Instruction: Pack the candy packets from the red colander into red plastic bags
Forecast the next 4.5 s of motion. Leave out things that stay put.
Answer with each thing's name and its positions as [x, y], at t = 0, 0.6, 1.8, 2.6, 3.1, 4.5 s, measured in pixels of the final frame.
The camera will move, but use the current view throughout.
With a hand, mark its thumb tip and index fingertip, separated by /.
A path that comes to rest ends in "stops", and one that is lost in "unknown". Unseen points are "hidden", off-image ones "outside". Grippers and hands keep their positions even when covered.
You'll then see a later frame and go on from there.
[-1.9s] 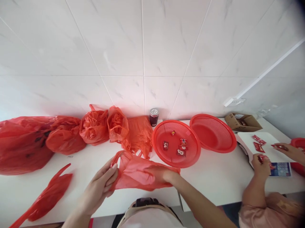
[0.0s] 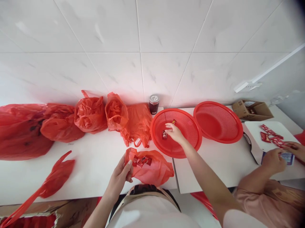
red plastic bag: [150, 168] [151, 163] [140, 167] [133, 183] [131, 198] [136, 178]
bunch of red candy packets: [142, 161] [141, 158] [139, 163] [123, 194] hidden hidden
red and gold candy packet: [173, 122] [172, 123] [129, 165] hidden hidden hidden
left hand: [132, 159]/[131, 150] [133, 155]/[131, 149] [122, 167]/[123, 164] [99, 201]/[105, 203] [133, 189]/[139, 195] [126, 176]/[133, 177]
right hand: [165, 131]/[164, 126] [167, 129]/[169, 124] [152, 165]/[146, 159] [169, 166]/[157, 169] [128, 197]/[113, 191] [150, 158]/[147, 162]

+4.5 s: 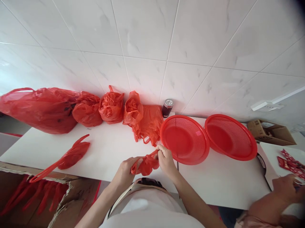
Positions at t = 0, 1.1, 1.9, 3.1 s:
red plastic bag: [147, 165] [146, 175] [149, 176] [147, 158]
left hand: [140, 160]/[144, 164] [142, 162]/[141, 172] [142, 163]/[146, 166] [126, 168]/[129, 171]
right hand: [161, 151]/[158, 154] [150, 162]/[152, 165] [155, 165]/[156, 165] [170, 146]/[169, 146]

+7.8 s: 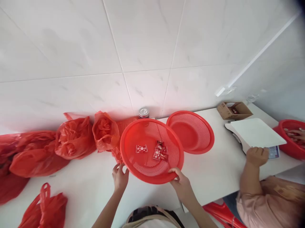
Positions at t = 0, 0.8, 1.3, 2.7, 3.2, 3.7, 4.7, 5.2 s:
red plastic bag: hidden hidden [116, 145] [129, 214] [139, 181] [143, 179] [140, 191] [140, 187]
red plastic colander: [152, 151] [173, 147] stops
bunch of red candy packets: [160, 152] [175, 152] [175, 152] [175, 152] [176, 152] [173, 145] [139, 185] [139, 180]
red and white candy packet: [142, 149] [163, 145] stops
left hand: [128, 168]/[127, 164] [124, 165]/[123, 160] [112, 151]/[112, 147] outside/[111, 226] [106, 196]/[117, 174] [108, 200]/[120, 175] [111, 204]/[116, 180] [111, 198]/[115, 176]
right hand: [170, 179]/[168, 175] [159, 178]/[157, 170] [158, 177]/[157, 171] [159, 198]/[148, 174] [173, 156]/[169, 141] [167, 149]/[168, 144] [168, 151]/[168, 147] [165, 153]/[163, 142]

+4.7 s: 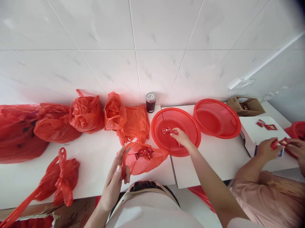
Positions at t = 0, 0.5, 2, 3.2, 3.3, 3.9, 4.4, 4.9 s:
red plastic bag: [144, 159] [144, 156] [121, 174] [126, 178] [126, 179] [124, 175] [119, 186] [127, 176]
bunch of red candy packets: [144, 153] [144, 150] [119, 166] [140, 172] [127, 180] hidden hidden hidden
left hand: [120, 163]/[124, 148] [119, 159]/[122, 145] [104, 178]/[103, 179] [95, 194]/[100, 191] [94, 194]/[99, 193] [132, 185]/[133, 164] [119, 166]/[127, 174] [120, 175]/[127, 172]
right hand: [171, 135]/[171, 132] [167, 138]/[166, 128] [138, 176]/[131, 164] [154, 164]/[151, 156] [156, 161]/[154, 154] [128, 187]/[118, 186] [134, 178]/[129, 176] [127, 164]/[121, 157]

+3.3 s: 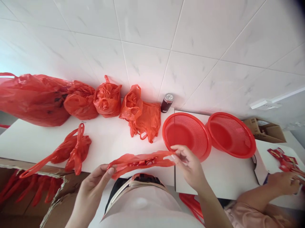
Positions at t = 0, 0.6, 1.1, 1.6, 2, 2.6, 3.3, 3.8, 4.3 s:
red plastic bag: [142, 162] [142, 157] [138, 165] [142, 160] [143, 160] [144, 152] [142, 175] [143, 167] [148, 158]
left hand: [114, 166]/[115, 167] [146, 169]/[148, 151] [140, 148]/[143, 158] [135, 158]/[142, 157] [136, 154]/[142, 152] [126, 157]/[136, 153] [137, 167]/[140, 172] [127, 164]/[127, 175] [125, 166]/[130, 172]
right hand: [172, 154]/[170, 148] [148, 168]/[140, 164] [151, 162]/[148, 159] [145, 149]/[138, 143] [150, 148]/[157, 153] [157, 144]/[159, 146] [147, 163]/[151, 165] [160, 147]/[164, 152] [162, 140]/[165, 146]

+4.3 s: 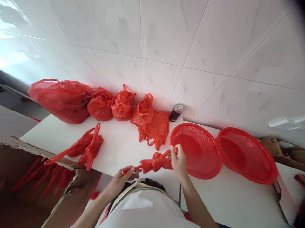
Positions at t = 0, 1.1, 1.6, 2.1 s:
red plastic bag: [156, 163] [127, 162] [86, 146] hidden
left hand: [135, 166]/[138, 174] [122, 162]/[125, 158] [83, 141]/[84, 144] unknown
right hand: [171, 147]/[174, 154] [132, 138]/[136, 144] [138, 141]/[142, 141] [135, 151]/[141, 151]

